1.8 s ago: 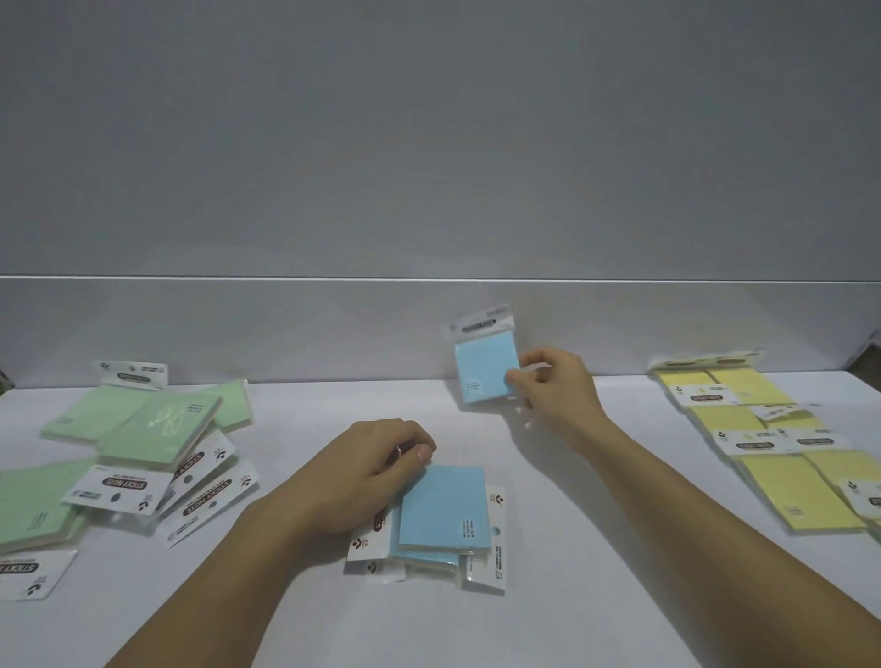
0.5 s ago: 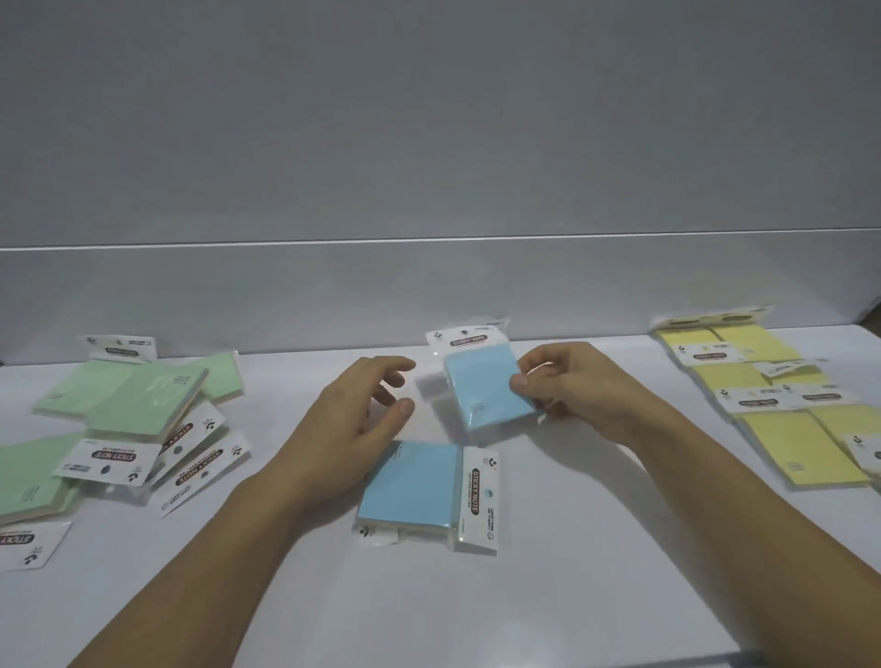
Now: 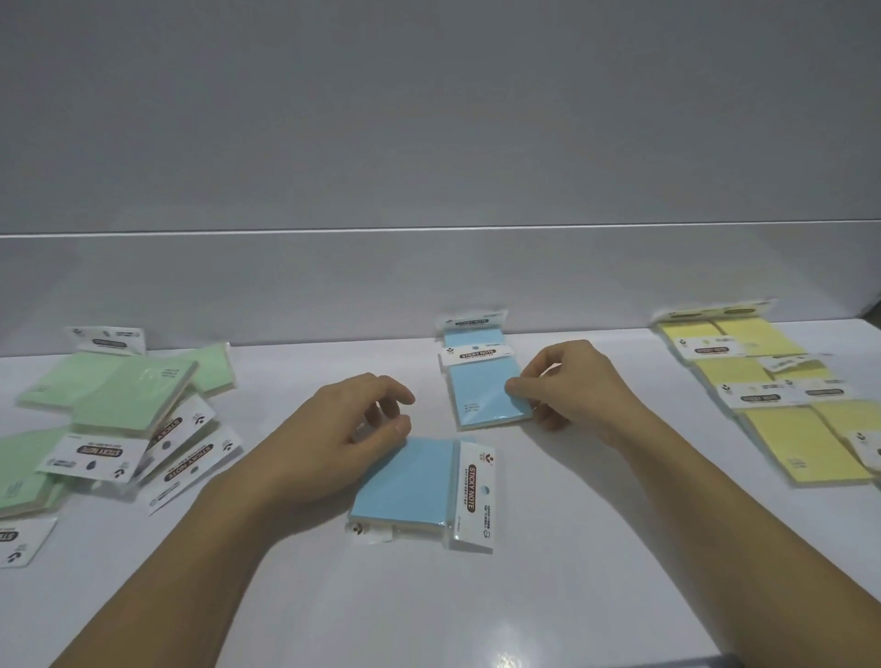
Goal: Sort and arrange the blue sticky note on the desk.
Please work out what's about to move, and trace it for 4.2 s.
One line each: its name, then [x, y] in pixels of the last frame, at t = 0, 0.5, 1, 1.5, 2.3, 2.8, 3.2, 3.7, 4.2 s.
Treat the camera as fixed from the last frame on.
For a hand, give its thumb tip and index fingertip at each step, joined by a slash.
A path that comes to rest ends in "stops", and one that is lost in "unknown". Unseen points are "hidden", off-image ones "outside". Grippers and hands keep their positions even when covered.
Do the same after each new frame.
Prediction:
blue sticky note pack: [424, 486] [425, 492] [438, 414] [491, 395] [502, 457] [495, 459] [495, 436] stops
blue sticky note pack: [379, 532] [379, 532] [379, 532] [379, 532] [384, 486] [391, 487] [428, 471] [500, 480] [498, 525]
left hand: [408, 417]/[416, 403] [383, 528]/[424, 422] [411, 458]/[415, 361] [436, 435]/[426, 393] [381, 466]/[386, 445] [390, 464]/[399, 444] [425, 443]/[428, 413] [437, 429]/[440, 385] [459, 469]/[464, 441]
right hand: [511, 387]/[526, 390] [512, 397]/[528, 396] [496, 352]/[502, 379] [503, 405]/[518, 353] [507, 433]/[538, 386] [499, 445]/[527, 428] [506, 421]/[512, 408] [541, 501]/[552, 455] [528, 567]/[557, 532]

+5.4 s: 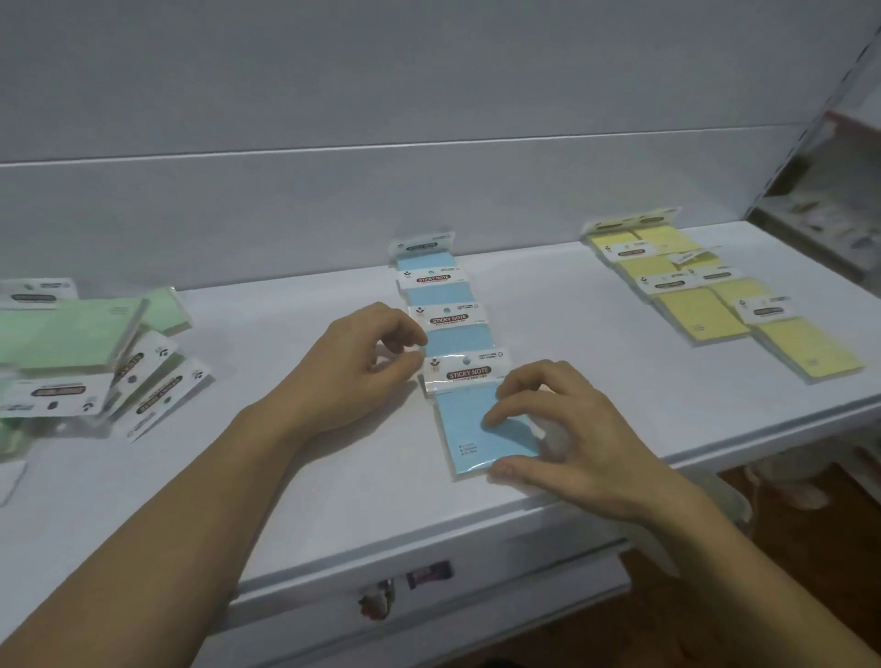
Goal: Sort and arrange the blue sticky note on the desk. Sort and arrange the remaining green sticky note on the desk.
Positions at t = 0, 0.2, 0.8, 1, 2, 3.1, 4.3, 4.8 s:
blue sticky note pack: [483, 417] [482, 411] [483, 407] [477, 386] stops
green sticky note pack: [27, 303] [27, 303] [27, 303] [27, 303] [35, 327] [72, 368] outside [41, 315]
green sticky note pack: [72, 348] [72, 348] [72, 348] [72, 348] [57, 360] [51, 294] [48, 285] [27, 283]
left hand: [417, 351]/[422, 341] [420, 360]/[425, 348] [384, 376]/[381, 354] [293, 424]/[285, 371] [4, 362]/[43, 327] [41, 372]/[44, 327] outside [37, 297]/[2, 310]
right hand: [494, 465]/[487, 416] [493, 457]/[490, 413] [505, 403]/[500, 365] [453, 393]/[444, 337] [75, 335]/[117, 321] [172, 281]/[139, 257] [149, 304]/[166, 298] [141, 306]/[160, 280]

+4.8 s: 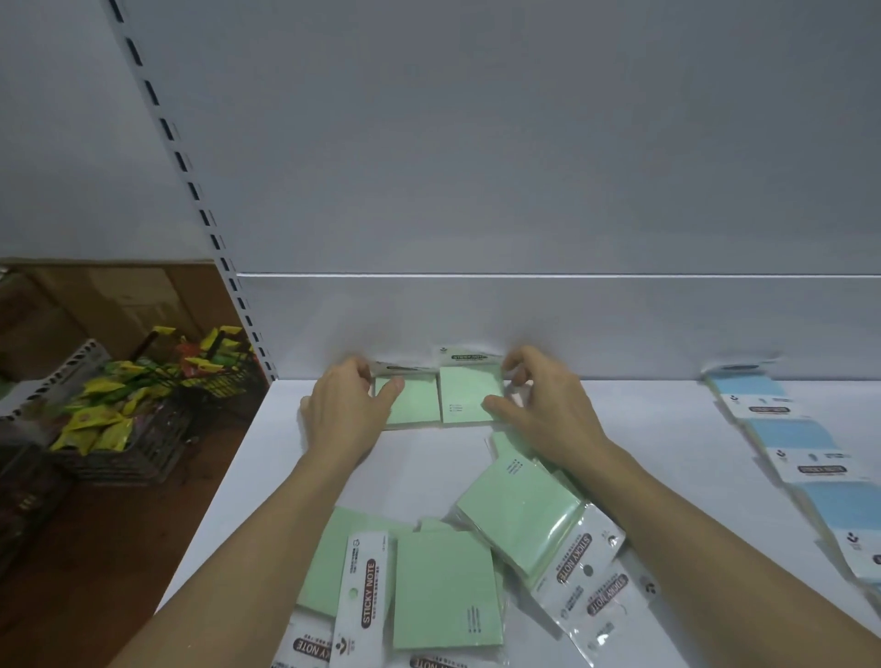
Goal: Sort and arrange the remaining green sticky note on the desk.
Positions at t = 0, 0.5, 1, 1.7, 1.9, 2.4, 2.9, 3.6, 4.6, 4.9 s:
green sticky note pack: [513, 446] [513, 446] [513, 446] [513, 446] [554, 448] [602, 401] [578, 388] [611, 393] [570, 407] [551, 408]
green sticky note pack: [533, 522] [533, 522] [533, 522] [533, 522] [537, 519] [499, 484] [466, 432] [452, 407] [442, 407] [439, 407]
left hand: [398, 374]/[371, 380] [404, 426]/[394, 387] [398, 424]/[396, 391] [430, 416]/[424, 400] [518, 550]/[534, 468] [510, 532]/[515, 434] [483, 459]/[458, 439] [478, 432]/[450, 396] [461, 440]/[437, 389] [457, 441]/[433, 390]
right hand: [488, 398]/[503, 375] [476, 417]/[475, 398] [479, 412]/[478, 395] [535, 412]/[518, 408] [548, 461]/[527, 414] [609, 404]/[604, 375] [578, 397]/[592, 359] [640, 405]/[614, 372] [563, 382]/[560, 358] [555, 375]/[552, 380]

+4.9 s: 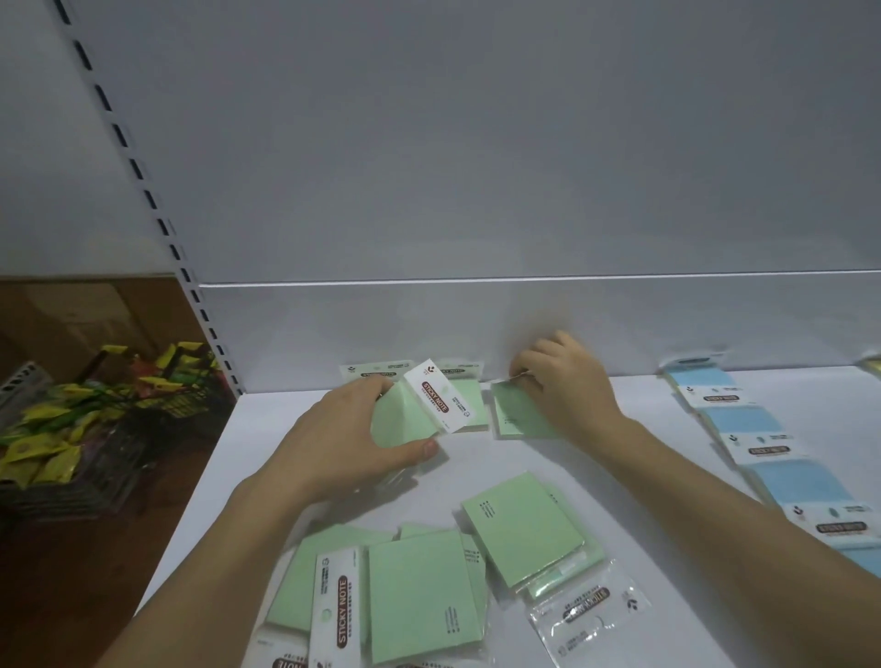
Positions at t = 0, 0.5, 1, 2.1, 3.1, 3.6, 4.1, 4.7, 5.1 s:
green sticky note pack: [523, 408] [515, 397] [520, 388] stops
green sticky note pack: [414, 412] [415, 408] [412, 411] [379, 455] stops
green sticky note pack: [523, 529] [523, 529] [523, 531] [512, 422] [457, 398] [462, 433] [460, 447] stops
left hand: [433, 445]/[407, 396] [434, 445]/[405, 390] [403, 395]/[393, 386] [355, 443]/[343, 432] [393, 444]/[393, 425] [390, 494]/[392, 437] [393, 495]/[394, 438] [395, 497]/[397, 443] [392, 499]/[392, 447]
right hand: [525, 376]/[523, 380] [513, 368]/[525, 349] [497, 508]/[477, 450] [517, 403]/[531, 395] [481, 419]/[502, 403] [473, 430]/[473, 408] [460, 469]/[474, 436] [448, 487]/[454, 443] [454, 484]/[455, 442]

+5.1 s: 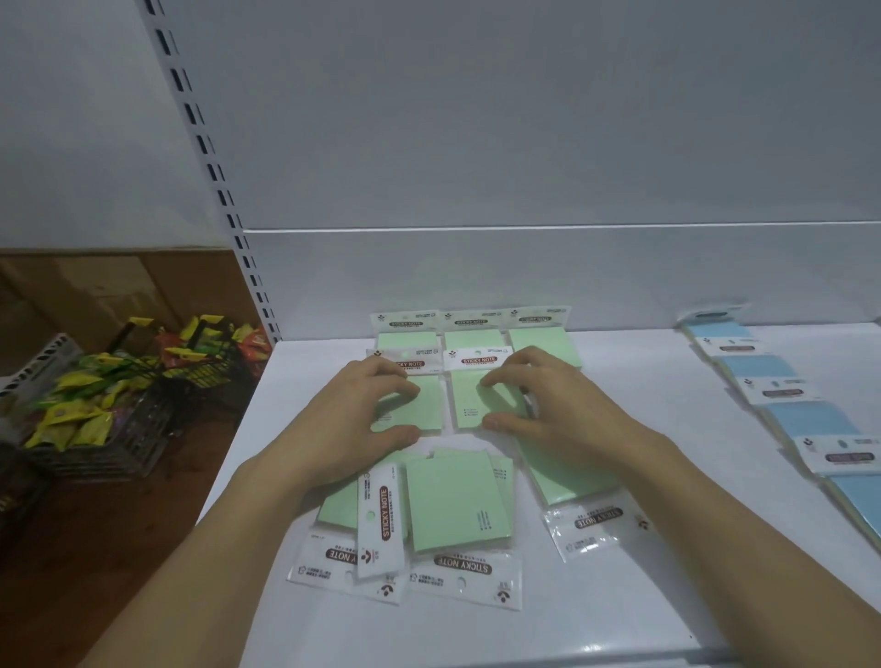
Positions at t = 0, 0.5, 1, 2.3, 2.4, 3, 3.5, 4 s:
green sticky note pack: [578, 488] [603, 487] [605, 396] [564, 387] [562, 387] [559, 379] stops
green sticky note pack: [439, 503] [439, 503] [447, 474] [460, 447] [459, 447] [388, 453] [348, 490] [358, 481]
green sticky note pack: [464, 555] [464, 555] [464, 555] [464, 555] [464, 555] [464, 555] [501, 530] [536, 448]
left hand: [424, 427]/[422, 384] [472, 464]/[477, 419] [485, 512]/[498, 424] [472, 472]/[512, 419] [469, 471]/[512, 421] [394, 486]/[442, 424] [313, 518]/[387, 492] [376, 527]/[388, 443]
right hand: [482, 413]/[482, 379] [582, 508]/[544, 416] [641, 371]/[625, 354] [587, 417]/[568, 397] [584, 416]/[566, 397] [539, 485]/[502, 464] [536, 560]/[495, 499] [550, 504]/[560, 454]

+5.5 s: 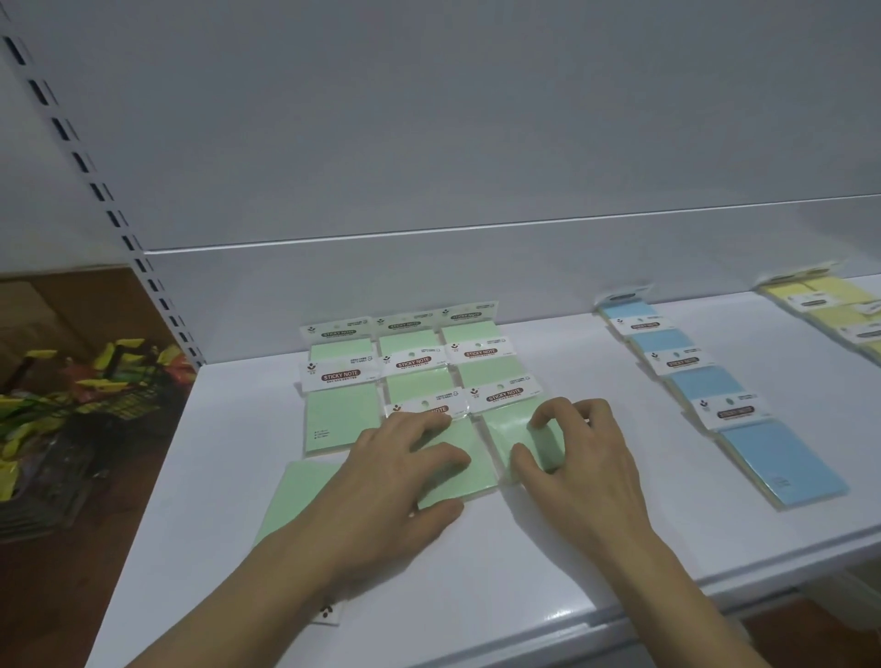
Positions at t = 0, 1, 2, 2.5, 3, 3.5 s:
green sticky note pack: [447, 452] [401, 472] [265, 493] stops
green sticky note pack: [520, 427] [510, 438] [437, 477] stops
green sticky note pack: [296, 505] [296, 505] [312, 478] [329, 491] [332, 472] [336, 478]
left hand: [462, 500]/[471, 460] [425, 472]/[434, 432] [217, 501]/[239, 479] [259, 442]/[271, 410] stops
right hand: [521, 448]/[535, 425] [532, 437]/[520, 415] [324, 460]/[317, 436] [347, 471]/[368, 441] [359, 451]/[380, 459] [343, 532]/[344, 501]

